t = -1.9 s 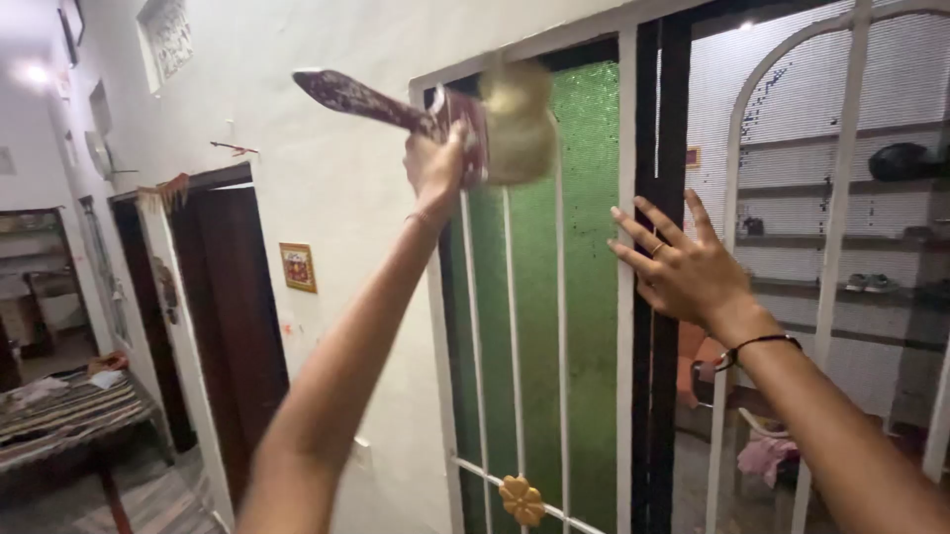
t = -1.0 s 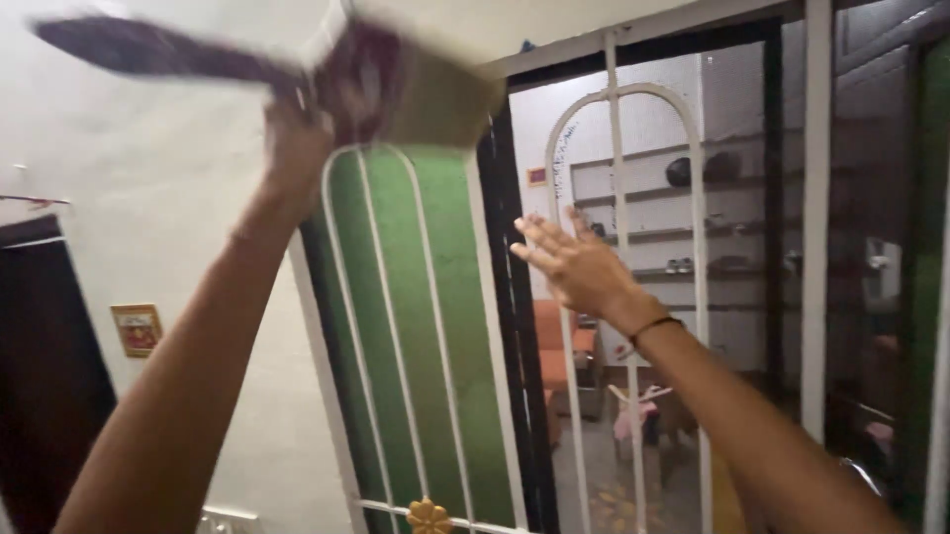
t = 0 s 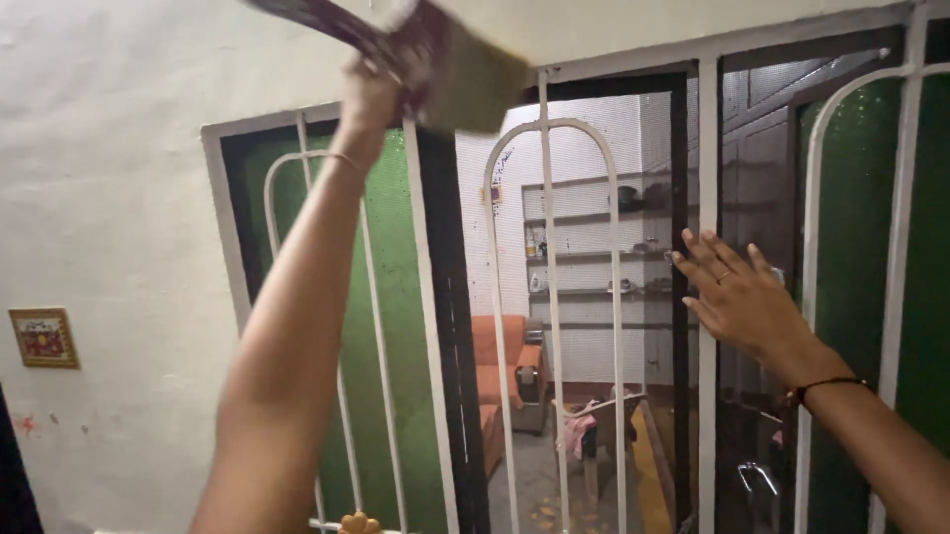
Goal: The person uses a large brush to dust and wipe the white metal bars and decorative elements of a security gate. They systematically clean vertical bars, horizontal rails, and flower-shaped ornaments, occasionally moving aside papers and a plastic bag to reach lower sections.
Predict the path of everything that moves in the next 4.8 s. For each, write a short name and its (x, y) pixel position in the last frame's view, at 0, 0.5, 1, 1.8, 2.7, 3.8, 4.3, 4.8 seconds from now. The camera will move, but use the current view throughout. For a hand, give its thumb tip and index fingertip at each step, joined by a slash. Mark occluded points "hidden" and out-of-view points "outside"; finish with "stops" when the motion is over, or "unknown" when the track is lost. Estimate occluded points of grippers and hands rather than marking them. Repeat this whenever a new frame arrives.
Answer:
large paintbrush with red handle: (423, 62) (411, 280) (594, 254) (777, 38) (690, 41) (741, 116) (694, 431) (730, 151)
left hand: (396, 79)/(398, 58) (402, 268)/(423, 261) (589, 238)/(588, 216) (524, 160)/(506, 131) (519, 203)/(492, 159) (518, 222)/(494, 175) (505, 250)/(493, 202) (512, 277)/(502, 229)
right hand: (685, 301)/(678, 255) (676, 293)/(675, 261) (599, 293)/(586, 240) (743, 62)/(765, 33) (685, 81)/(706, 52) (745, 138)/(763, 118) (705, 439)/(708, 440) (719, 148)/(736, 144)

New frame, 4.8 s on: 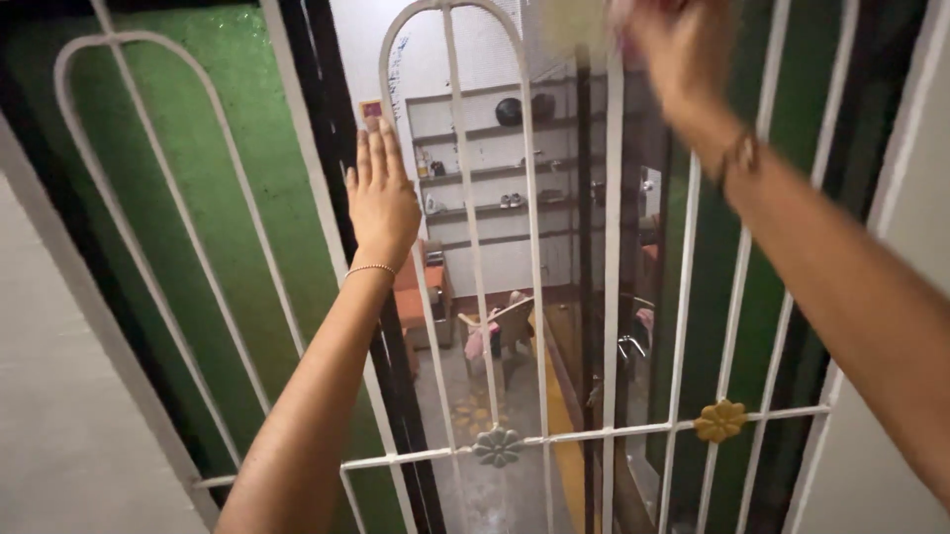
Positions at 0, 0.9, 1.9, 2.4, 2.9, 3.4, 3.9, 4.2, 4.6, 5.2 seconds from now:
large paintbrush with red handle: (623, 22) (549, 27) (477, 73) (450, 327) (402, 80) (445, 403) (343, 338) (287, 281) (123, 37) (361, 451)
left hand: (402, 180)/(383, 123) (387, 222)/(362, 170) (364, 262)/(356, 200) (366, 273)/(339, 205) (363, 280)/(336, 210) (347, 328)/(373, 284) (368, 372)/(358, 315) (289, 284)/(296, 233) (169, 20)/(177, 38) (355, 477)/(357, 439)
right hand: (614, 17)/(629, 15) (571, 29)/(572, 48) (473, 117)/(480, 96) (463, 360)/(465, 346) (416, 66)/(417, 53) (467, 409)/(465, 399) (375, 344)/(355, 306) (345, 239)/(350, 214) (343, 233)/(327, 183) (334, 259)/(321, 219)

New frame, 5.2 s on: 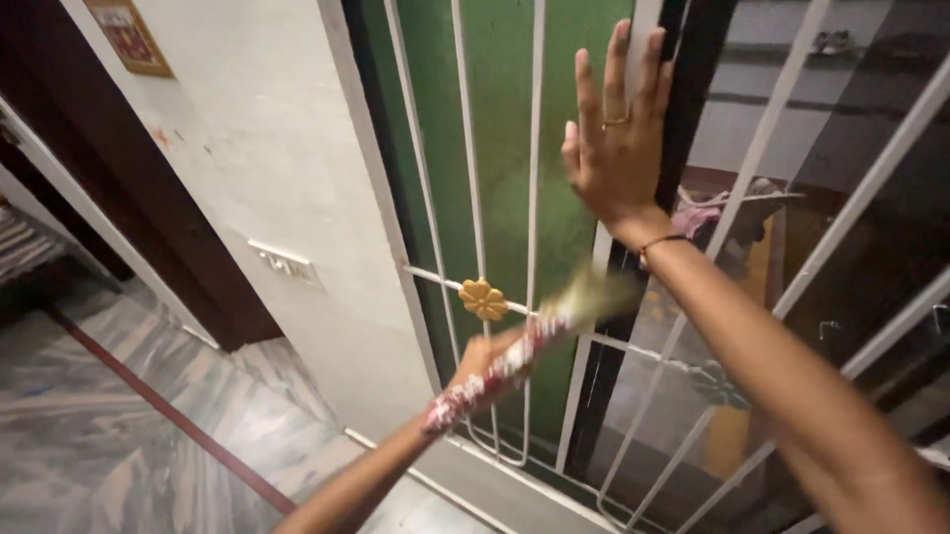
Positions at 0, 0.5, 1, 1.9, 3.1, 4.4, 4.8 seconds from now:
large paintbrush with red handle: (534, 335) (411, 154) (467, 351) (436, 46) outside outside (376, 360)
left hand: (521, 357)/(534, 322) (441, 199)/(427, 163) (468, 363)/(464, 334) (380, 49)/(409, 32) outside outside (358, 346)/(374, 336)
right hand: (588, 113)/(598, 48) (590, 128)/(574, 69) (581, 125)/(561, 67) (557, 135)/(540, 78) outside outside (570, 62)/(551, 2)

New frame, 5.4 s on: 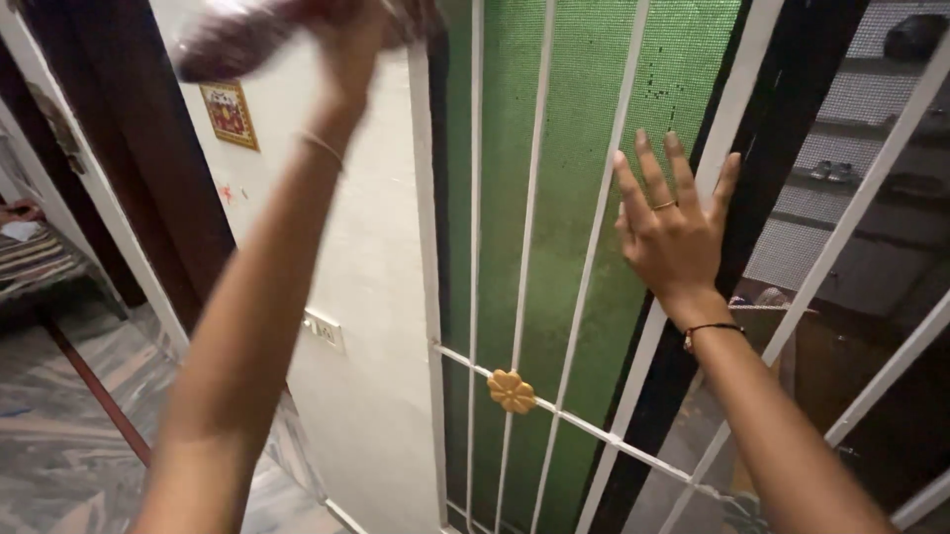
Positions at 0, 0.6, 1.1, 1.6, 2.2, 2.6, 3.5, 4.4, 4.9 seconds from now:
large paintbrush with red handle: (371, 18) (458, 336) (499, 422) outside (588, 493) (512, 490) (421, 384) (557, 508) outside
left hand: (360, 141)/(352, 131) (445, 350)/(448, 326) (504, 444)/(497, 429) outside (569, 474)/(547, 444) (520, 488)/(515, 476) (411, 376)/(398, 363) (536, 486)/(539, 461) outside
right hand: (631, 203)/(618, 162) (635, 220)/(629, 181) (641, 222)/(640, 219) (598, 257)/(596, 240) (702, 398)/(688, 363) (698, 423)/(687, 383) (690, 419)/(681, 383) (692, 416)/(682, 383) (684, 424)/(676, 386)

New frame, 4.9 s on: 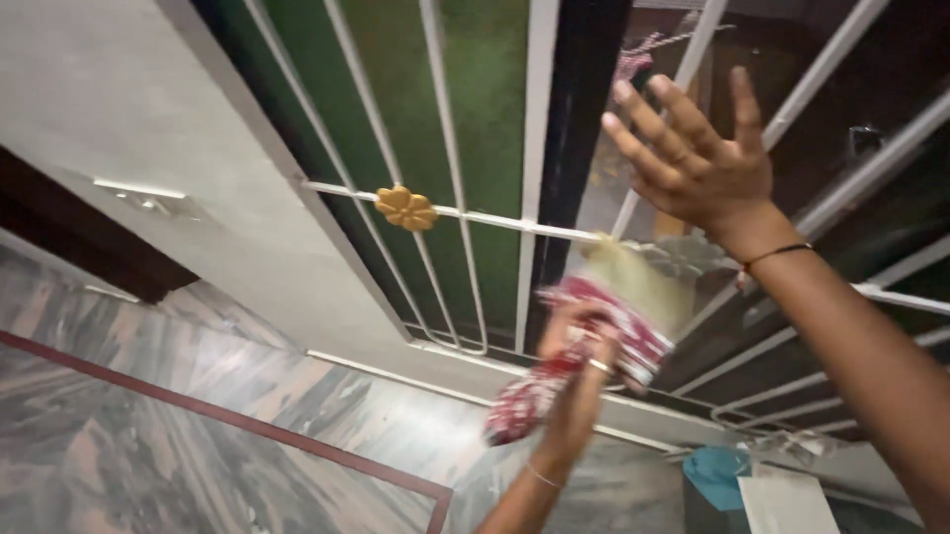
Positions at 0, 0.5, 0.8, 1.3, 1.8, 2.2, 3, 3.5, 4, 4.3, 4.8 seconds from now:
large paintbrush with red handle: (601, 329) (506, 322) (721, 368) (666, 299) (656, 307) (658, 286) (613, 202) (635, 233) (610, 214) (650, 218) (713, 191)
left hand: (602, 338)/(601, 320) (530, 328)/(504, 316) (700, 361)/(696, 341) (686, 357)/(694, 322) (677, 335)/(677, 306) (657, 321)/(687, 277) (595, 247)/(578, 199) (607, 250)/(622, 234) (588, 240)/(572, 202) (637, 236)/(630, 203) (691, 219)/(685, 167)
right hand: (626, 159)/(611, 112) (657, 161)/(641, 127) (674, 150)/(659, 120) (688, 135)/(663, 106) (682, 145)/(667, 116) (671, 144)/(659, 117) (805, 159)/(839, 99) (843, 172)/(869, 115) (833, 176)/(853, 119) (833, 175)/(858, 115) (835, 166)/(856, 109)

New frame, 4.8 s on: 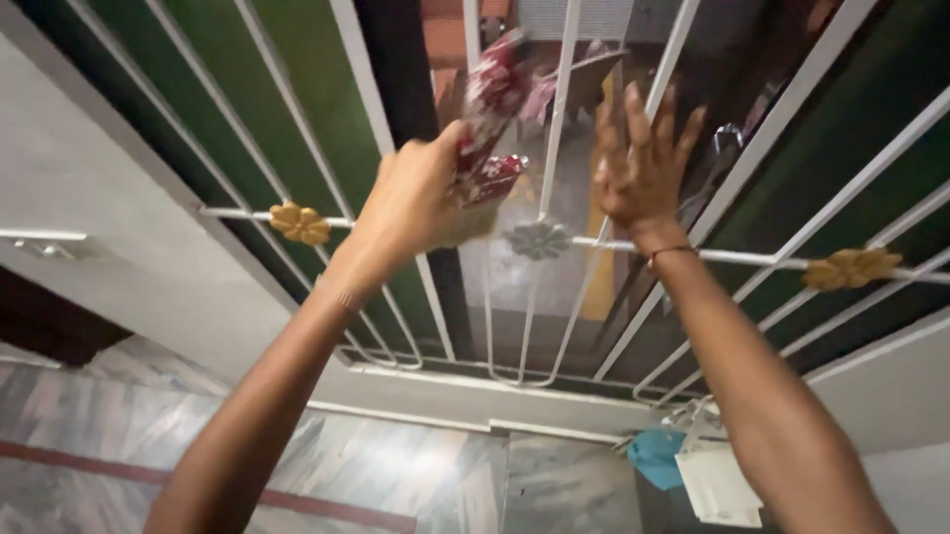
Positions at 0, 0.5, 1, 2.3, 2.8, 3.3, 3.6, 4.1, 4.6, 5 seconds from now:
large paintbrush with red handle: (482, 171) (478, 173) (422, 176) (334, 377) (321, 376) (287, 384) (271, 360) (105, 221) (199, 150) (72, 131)
left hand: (470, 196)/(455, 152) (464, 202)/(450, 150) (413, 192)/(400, 160) (329, 382)/(330, 358) (315, 382)/(322, 353) (289, 386)/(291, 358) (282, 362)/(263, 351) (141, 255)/(93, 240) (196, 162)/(153, 116) (92, 151)/(38, 98)
right hand: (609, 150)/(604, 101) (610, 155)/(607, 104) (610, 157)/(610, 101) (602, 188)/(608, 143) (626, 154)/(617, 124) unknown

